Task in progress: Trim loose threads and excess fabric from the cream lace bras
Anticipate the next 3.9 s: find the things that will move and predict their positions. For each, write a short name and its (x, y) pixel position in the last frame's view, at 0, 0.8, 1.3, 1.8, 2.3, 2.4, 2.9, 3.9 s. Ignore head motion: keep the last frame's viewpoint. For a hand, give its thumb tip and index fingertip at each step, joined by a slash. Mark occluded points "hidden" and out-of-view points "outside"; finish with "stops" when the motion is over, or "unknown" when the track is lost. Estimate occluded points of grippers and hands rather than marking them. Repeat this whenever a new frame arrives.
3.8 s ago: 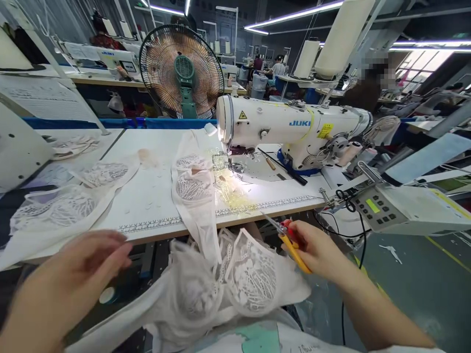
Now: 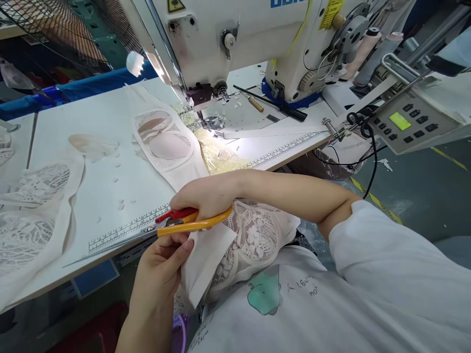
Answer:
scissors with orange and red handles: (162, 227) (178, 209) (215, 243) (212, 237) (226, 221) (252, 212) (251, 219) (265, 236)
cream lace bra: (206, 263) (198, 265) (187, 276) (186, 277) (215, 273) (217, 263) (215, 265) (202, 291)
left hand: (194, 241)/(185, 243) (188, 236)/(188, 236) (174, 243)/(178, 249) (175, 244)/(179, 251) (213, 249)/(205, 232) (209, 252)/(208, 240) (207, 254)/(211, 253) (192, 236)/(194, 232)
right hand: (196, 226)/(193, 218) (189, 235)/(199, 215) (218, 273)/(234, 254) (211, 269)/(229, 244) (221, 246)/(228, 231) (239, 229)/(244, 219) (248, 222)/(247, 218) (256, 257)/(260, 243)

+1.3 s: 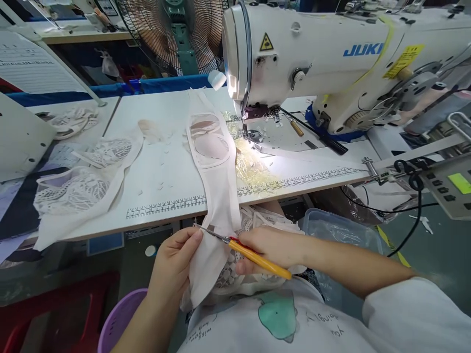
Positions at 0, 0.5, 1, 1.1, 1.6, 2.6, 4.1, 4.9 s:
scissors with orange and red handles: (235, 244) (235, 238) (256, 227) (284, 226) (280, 233) (289, 254) (274, 221) (276, 226)
cream lace bra: (209, 265) (209, 266) (239, 272) (242, 264) (240, 265) (233, 279) (240, 258) (240, 261)
left hand: (207, 231)/(205, 238) (207, 232)/(206, 240) (238, 249)/(233, 230) (232, 250)/(232, 238) (230, 252)/(233, 252) (227, 230)/(228, 227) (250, 210)/(242, 224) (249, 216)/(236, 228)
right hand: (234, 274)/(250, 261) (229, 267)/(248, 250) (247, 248)/(257, 237) (268, 238)/(276, 231) (276, 235)/(276, 231) (276, 271)/(282, 259) (281, 249)/(284, 227) (267, 245)/(282, 235)

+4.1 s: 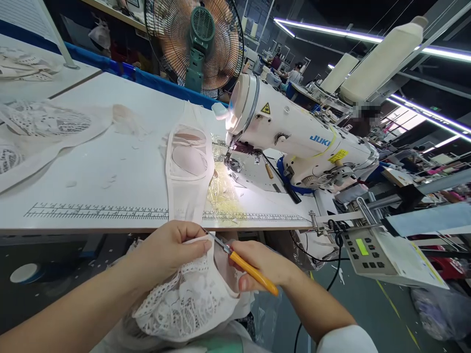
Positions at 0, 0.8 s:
right hand: (238, 292)/(242, 265) (222, 285)/(238, 274)

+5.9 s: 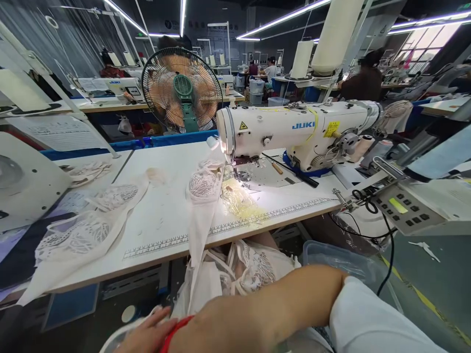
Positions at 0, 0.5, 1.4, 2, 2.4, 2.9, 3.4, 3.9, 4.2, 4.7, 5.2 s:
scissors with orange and red handles: (223, 246) (218, 255) (203, 239) (200, 247) (231, 256) (229, 273) (226, 271) (235, 238) (231, 241) (271, 223) (244, 275)
cream lace bra: (181, 307) (197, 321) (214, 294) (216, 296) (207, 296) (201, 302) (202, 302) (234, 306) (237, 306) (225, 300) (232, 320)

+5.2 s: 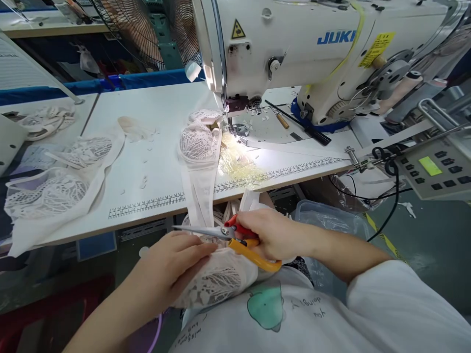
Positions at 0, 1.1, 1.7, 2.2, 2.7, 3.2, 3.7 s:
scissors with orange and red handles: (233, 237) (273, 206) (253, 184) (250, 191) (255, 213) (256, 215) (258, 206)
cream lace bra: (217, 279) (231, 269) (227, 268) (226, 257) (225, 257) (222, 260) (215, 260)
left hand: (203, 257)/(221, 250) (228, 220)/(218, 191) (243, 217)/(246, 224) (231, 209)/(220, 230) (228, 207)/(220, 223) (227, 209)/(217, 224) (209, 212)/(201, 231)
right hand: (243, 251)/(247, 240) (257, 230)/(265, 219) (233, 224)/(247, 201) (253, 230)/(252, 202) (260, 248)/(267, 216) (249, 238)/(270, 217) (253, 231)/(274, 209)

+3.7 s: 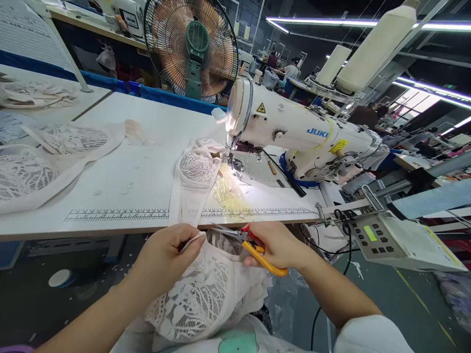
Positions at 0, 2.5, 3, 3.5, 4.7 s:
scissors with orange and red handles: (247, 240) (275, 270) (277, 268) (275, 262) (265, 259)
cream lace bra: (195, 294) (183, 304) (192, 280) (237, 267) (237, 268)
right hand: (239, 266)/(260, 246) (261, 275)/(264, 278) (263, 269)/(270, 274) (267, 263)/(278, 262) (256, 274)/(267, 262)

